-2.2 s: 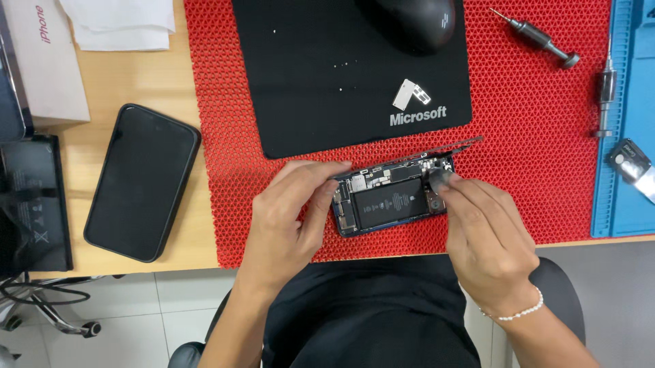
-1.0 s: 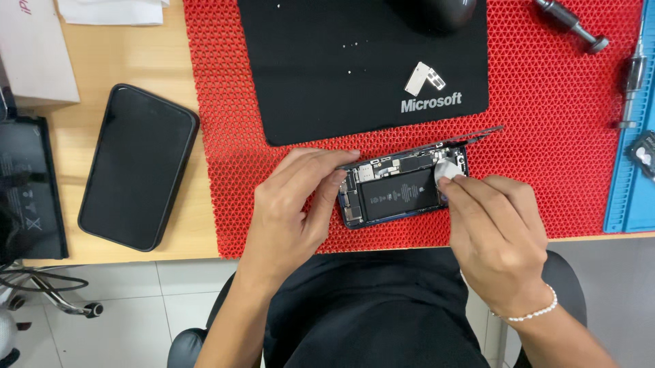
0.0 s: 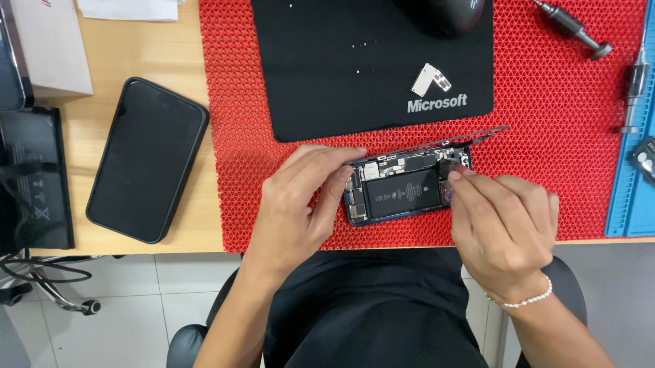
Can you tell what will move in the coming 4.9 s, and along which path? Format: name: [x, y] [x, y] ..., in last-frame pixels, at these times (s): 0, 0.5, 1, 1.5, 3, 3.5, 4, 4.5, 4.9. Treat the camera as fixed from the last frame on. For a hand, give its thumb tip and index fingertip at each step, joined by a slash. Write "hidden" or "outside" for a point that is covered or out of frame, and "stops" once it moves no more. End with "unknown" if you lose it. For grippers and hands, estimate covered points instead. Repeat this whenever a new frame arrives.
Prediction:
phone display panel: [428, 146] [425, 145] [423, 145] [423, 145] stops
thin metal pry pick: [448, 170] [430, 187] [419, 171] [416, 168] [440, 178] [410, 169] [407, 166] [402, 182] [400, 180]
right hand: [461, 167]/[455, 176] [438, 188]/[438, 197] [421, 183]/[425, 186] [423, 178]/[418, 177] [451, 178]/[438, 185] [429, 174]/[413, 178] [423, 173]/[407, 173] [412, 185]/[401, 186] [415, 186]/[402, 185]

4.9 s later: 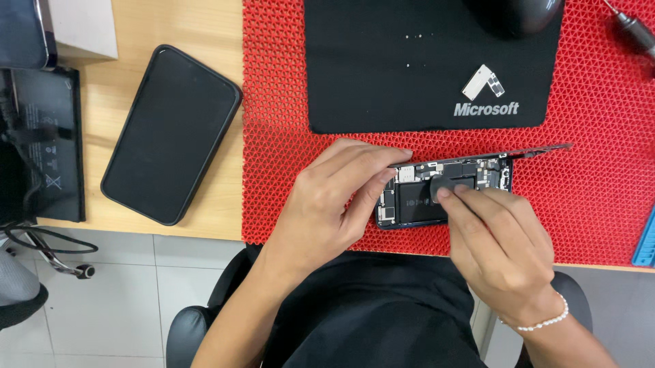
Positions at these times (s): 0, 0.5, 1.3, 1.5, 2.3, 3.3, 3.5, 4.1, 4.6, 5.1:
phone display panel: [479, 156] [479, 157] [480, 157] [481, 158] [476, 153] [455, 139] [449, 138] [431, 129] [350, 41] [356, 62]
left hand: [389, 174]/[407, 156] [389, 174]/[407, 156] [388, 174]/[406, 156] [389, 174]/[407, 156] [379, 167]/[400, 155] [369, 157]/[376, 147] [369, 157]/[373, 150] [358, 145]/[363, 136] [248, 105]/[248, 103] [268, 140]/[275, 139]
right hand: [457, 196]/[443, 193] [467, 198]/[446, 187] [468, 200]/[444, 191] [472, 205]/[442, 194] [579, 178]/[593, 184] [465, 244]/[526, 141] [465, 238]/[519, 151] [465, 236]/[518, 153] [466, 234]/[517, 153] [476, 239]/[538, 144]

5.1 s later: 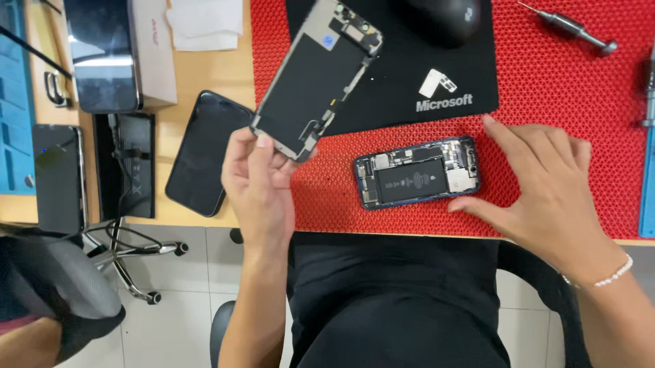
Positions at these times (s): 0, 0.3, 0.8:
phone display panel: [316, 78] [322, 88] [323, 91]
left hand: [262, 137]/[268, 137] [279, 146]/[280, 141] [282, 144]/[282, 137]
right hand: [454, 213]/[491, 122] [444, 167]/[444, 158] [403, 149]/[388, 143]

